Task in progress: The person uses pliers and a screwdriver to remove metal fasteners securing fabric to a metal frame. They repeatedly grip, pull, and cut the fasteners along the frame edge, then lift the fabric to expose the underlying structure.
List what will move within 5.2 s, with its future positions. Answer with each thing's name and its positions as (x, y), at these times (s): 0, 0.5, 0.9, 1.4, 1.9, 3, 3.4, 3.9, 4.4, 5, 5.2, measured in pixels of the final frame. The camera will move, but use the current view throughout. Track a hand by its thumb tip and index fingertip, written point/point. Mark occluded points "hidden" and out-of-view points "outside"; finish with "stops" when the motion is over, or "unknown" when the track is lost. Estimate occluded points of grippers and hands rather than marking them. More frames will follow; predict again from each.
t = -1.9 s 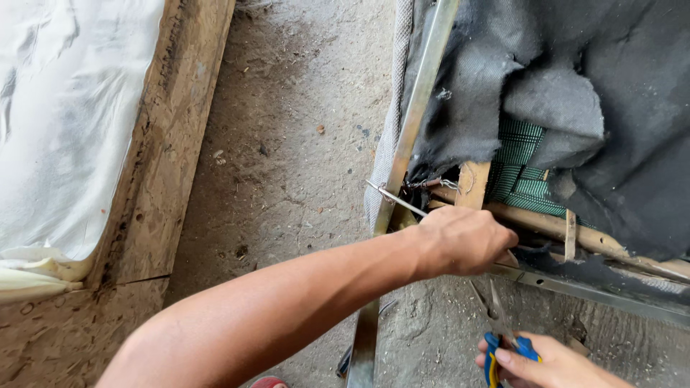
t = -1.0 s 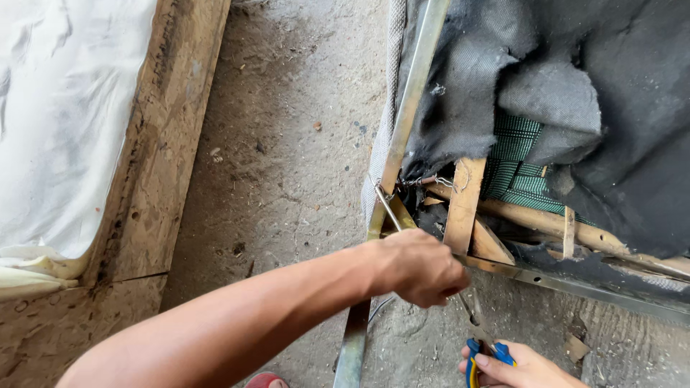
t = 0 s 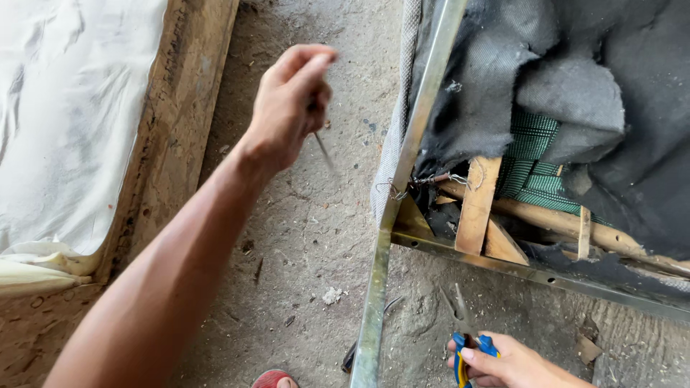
blue and yellow needle-nose pliers: (468, 332) (466, 315) (440, 271) (413, 241) (419, 240) (417, 245) (421, 247) (452, 235) (459, 189) (605, 252) (609, 267)
thin metal rod tool: (316, 135) (315, 190) (310, 170) (327, 191) (332, 190) (313, 193) (312, 198) (337, 187) (344, 145) (418, 113) (424, 105)
left hand: (323, 69)/(337, 68) (381, 196)/(379, 184) (386, 184)/(389, 171) (378, 186)/(368, 187) (379, 184)/(378, 180) (383, 196)/(381, 185) (382, 198)/(376, 190) (375, 182)/(372, 178) (381, 131)/(379, 142) (480, 59)/(476, 84) (487, 47)/(480, 71)
right hand: (465, 353)/(457, 357) (456, 336)/(454, 346) (432, 292)/(422, 284) (407, 259)/(399, 264) (424, 239)/(407, 265) (419, 262)/(395, 266) (406, 265)/(414, 274) (460, 254)/(460, 236) (483, 195)/(486, 185) (606, 268)/(595, 239) (603, 282)/(596, 255)

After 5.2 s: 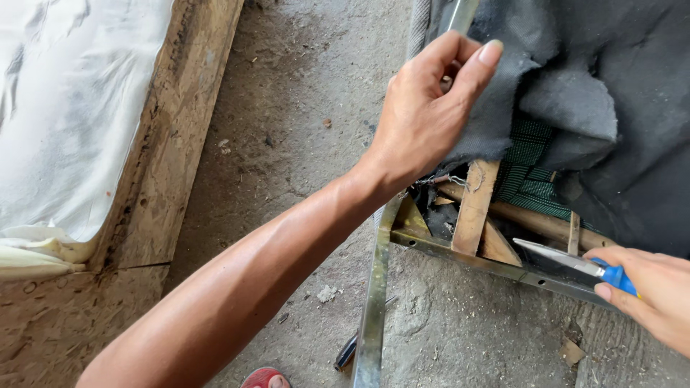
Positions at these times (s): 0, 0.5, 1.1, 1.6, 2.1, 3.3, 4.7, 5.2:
blue and yellow needle-nose pliers: (596, 269) (578, 273) (609, 287) (602, 289) (576, 283) (576, 283) (415, 176) (404, 173)
thin metal rod tool: (431, 108) (422, 98) (429, 223) (416, 219) (407, 143) (253, 212) (332, 193) (335, 210)
left hand: (496, 53)/(486, 76) (465, 38)/(458, 65) (498, 246)/(472, 269) (485, 275)/(469, 265) (460, 88)/(465, 104) (237, 134)/(245, 145) (355, 173)/(363, 178) (372, 188)/(376, 193)
right hand: (591, 284)/(584, 258) (580, 289)/(574, 265) (613, 305)/(603, 281) (603, 305)/(597, 281) (576, 298)/(572, 275) (575, 297)/(568, 272) (458, 163)/(465, 161) (415, 174)/(448, 163)

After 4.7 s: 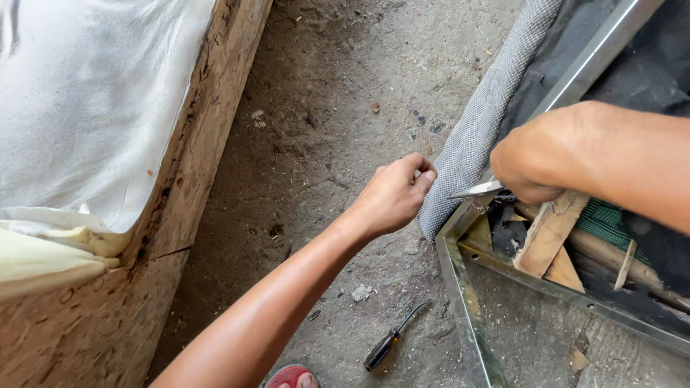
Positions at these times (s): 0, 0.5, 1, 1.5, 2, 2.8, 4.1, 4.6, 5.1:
blue and yellow needle-nose pliers: (491, 188) (494, 187) (491, 187) (511, 223) (509, 212) (490, 199) (567, 292) (530, 315) (525, 319)
thin metal rod tool: (394, 191) (392, 209) (369, 214) (371, 213) (391, 204) (390, 203) (421, 179) (533, 170) (479, 133)
left hand: (430, 174)/(429, 179) (446, 194)/(441, 197) (428, 203)/(450, 195) (429, 182)/(432, 172) (437, 184)/(438, 184) (430, 180)/(432, 182) (460, 157)/(457, 166) (623, 69)/(612, 97) (524, 52)/(531, 61)
right hand: (553, 186)/(553, 183) (516, 193)/(549, 187) (507, 199)/(542, 196) (525, 251)/(527, 251) (528, 235)/(538, 242) (491, 213)/(538, 222) (558, 322)/(550, 301) (532, 346)/(520, 319) (528, 350)/(516, 324)

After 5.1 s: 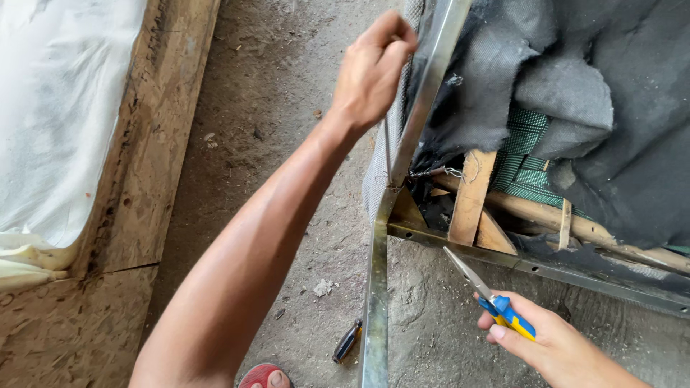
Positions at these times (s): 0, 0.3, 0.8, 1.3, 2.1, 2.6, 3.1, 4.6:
blue and yellow needle-nose pliers: (488, 299) (486, 295) (479, 290) (484, 295) (482, 297) (487, 294) (483, 277) (408, 167)
thin metal rod tool: (386, 124) (386, 170) (382, 168) (372, 135) (433, 176) (378, 231) (358, 180) (329, 141)
left hand: (399, 46)/(411, 52) (381, 116)/(393, 96) (389, 99)/(392, 105) (385, 47)/(401, 47) (488, 159)/(488, 158) (422, 221)/(430, 219) (337, 136)/(351, 147) (355, 115)/(358, 121)
right hand: (491, 329)/(484, 306) (489, 326)/(477, 296) (480, 322)/(469, 294) (484, 321)/(475, 296) (485, 325)/(475, 302) (487, 319)/(478, 298) (483, 309)/(472, 286) (469, 157)/(493, 161)

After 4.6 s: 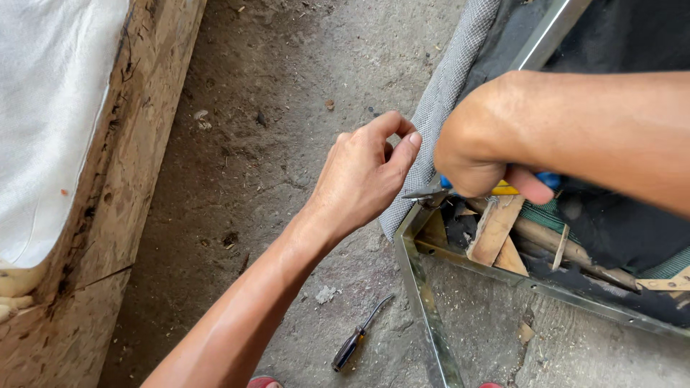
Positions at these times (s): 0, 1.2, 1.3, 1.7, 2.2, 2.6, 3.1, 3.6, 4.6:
blue and yellow needle-nose pliers: (448, 192) (458, 223) (459, 220) (448, 204) (432, 191) (427, 196) (435, 202) (438, 218) (481, 226)
thin metal rod tool: (377, 160) (358, 180) (353, 185) (335, 203) (335, 208) (334, 209) (324, 208) (321, 200) (352, 204)
twisted wire fastener: (433, 205) (433, 205) (433, 205) (433, 205) (425, 201) (420, 206) (421, 211) (459, 192) (459, 192)
left hand: (417, 138)/(409, 140) (397, 157)/(395, 162) (393, 164)/(392, 170) (389, 175)/(390, 178) (394, 178)/(383, 189) (393, 187)/(384, 198) (396, 191)/(385, 199) (389, 172)/(379, 184) (403, 191)/(386, 201)
right hand: (516, 193)/(543, 202) (461, 243)/(465, 263) (469, 232)/(475, 255) (457, 218)/(509, 236) (440, 204)/(478, 203) (435, 199)/(475, 198) (440, 220)/(466, 226) (448, 237)/(459, 235) (508, 257)/(492, 220)

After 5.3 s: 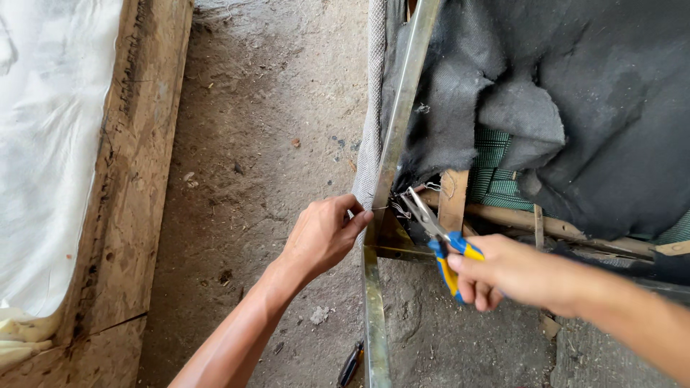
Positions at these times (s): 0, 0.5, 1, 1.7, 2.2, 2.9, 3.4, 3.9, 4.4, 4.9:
blue and yellow needle-nose pliers: (441, 237) (433, 254) (445, 238) (471, 264) (498, 295) (512, 327) (497, 296) (501, 298) (492, 299) (485, 304)
thin metal rod tool: (332, 221) (329, 223) (323, 221) (298, 226) (327, 210) (330, 188) (329, 191) (338, 153) (345, 179) (346, 198)
twisted wire fastener: (413, 192) (413, 192) (415, 200) (423, 219) (428, 212) (414, 204) (423, 200) (418, 186) (433, 203) (429, 193)
left hand: (367, 213)/(358, 218) (368, 214)/(356, 216) (352, 214)/(341, 222) (329, 212)/(323, 219) (423, 235)/(386, 234) (399, 189)/(378, 210) (410, 196)/(387, 216) (419, 148)/(399, 172) (410, 189)/(394, 213) (406, 205)/(394, 227)
right hand: (450, 262)/(456, 270) (438, 272)/(429, 281) (445, 265)/(455, 264) (474, 289)/(472, 277) (500, 321)/(491, 312) (520, 348)/(503, 333) (504, 320)/(485, 312) (505, 317)/(491, 314) (497, 317)/(483, 314) (490, 326)/(476, 320)

